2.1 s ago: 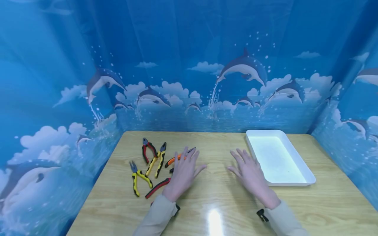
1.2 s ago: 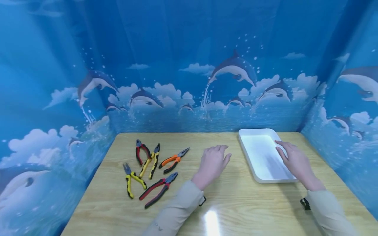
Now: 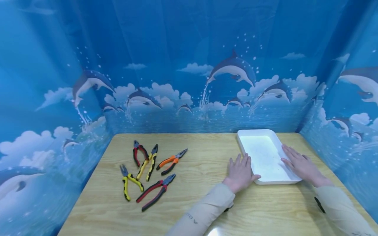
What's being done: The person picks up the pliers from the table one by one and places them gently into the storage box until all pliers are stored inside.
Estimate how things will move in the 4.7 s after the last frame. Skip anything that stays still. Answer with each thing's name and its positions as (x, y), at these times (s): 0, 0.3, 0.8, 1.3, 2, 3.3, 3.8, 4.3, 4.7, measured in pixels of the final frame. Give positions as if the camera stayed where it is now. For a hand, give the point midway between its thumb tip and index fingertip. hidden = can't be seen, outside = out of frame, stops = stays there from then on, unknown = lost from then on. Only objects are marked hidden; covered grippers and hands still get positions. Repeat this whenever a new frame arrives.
white plastic tray: (267, 156) (267, 156) (264, 157) (263, 157) (258, 159) (248, 159) (245, 159) (243, 160) (241, 160)
right hand: (282, 152) (282, 152) (281, 152) (280, 153) (276, 155) (265, 155) (263, 154) (261, 156) (259, 156)

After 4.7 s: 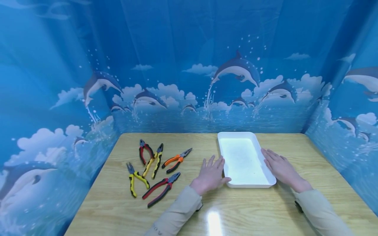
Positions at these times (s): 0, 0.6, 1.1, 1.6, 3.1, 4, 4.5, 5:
white plastic tray: (245, 159) (241, 160) (238, 161) (234, 161) (223, 160) (215, 160) stops
right hand: (263, 156) (259, 156) (256, 157) (253, 157) (241, 157) (233, 156) (232, 156) (233, 162)

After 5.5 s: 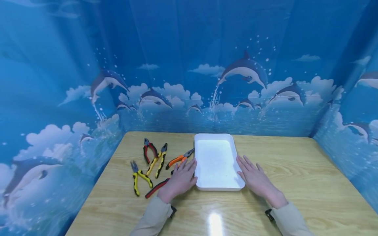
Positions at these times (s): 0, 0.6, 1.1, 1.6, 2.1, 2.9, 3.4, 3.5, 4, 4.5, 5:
large red and black pliers: (162, 185) (162, 185) (162, 185) (167, 186) (168, 186) (167, 178) (169, 175) (170, 175) (184, 166) (200, 164) (211, 171)
left hand: (196, 170) (193, 165) (173, 169) (167, 188) (167, 188) (167, 178) (169, 176) (170, 175) (184, 167) (200, 165) (212, 171)

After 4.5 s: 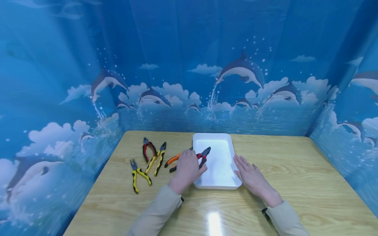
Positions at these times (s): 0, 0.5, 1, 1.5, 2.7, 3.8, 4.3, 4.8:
large red and black pliers: (198, 160) (209, 168) (209, 167) (210, 165) (202, 173) (199, 168) stops
left hand: (198, 162) (210, 169) (210, 171) (218, 172) (209, 162) (183, 156) (180, 161) (179, 162)

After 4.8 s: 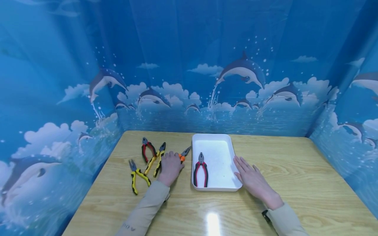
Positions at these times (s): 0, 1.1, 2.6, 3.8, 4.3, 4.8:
orange needle-nose pliers: (180, 159) (183, 157) (212, 169) stops
left hand: (179, 163) (181, 159) (209, 171) (211, 168) (225, 175) (223, 179)

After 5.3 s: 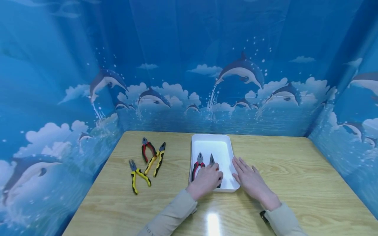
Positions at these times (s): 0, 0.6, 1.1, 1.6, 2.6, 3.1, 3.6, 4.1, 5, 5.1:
yellow and black cutting pliers: (157, 159) (157, 159) (157, 159) (157, 159) (158, 158) (162, 160) (167, 161) (171, 163) stops
left hand: (221, 180) (217, 171) (198, 156) (172, 151) (155, 167) (160, 170) (165, 173) (170, 175) (169, 169) (170, 168)

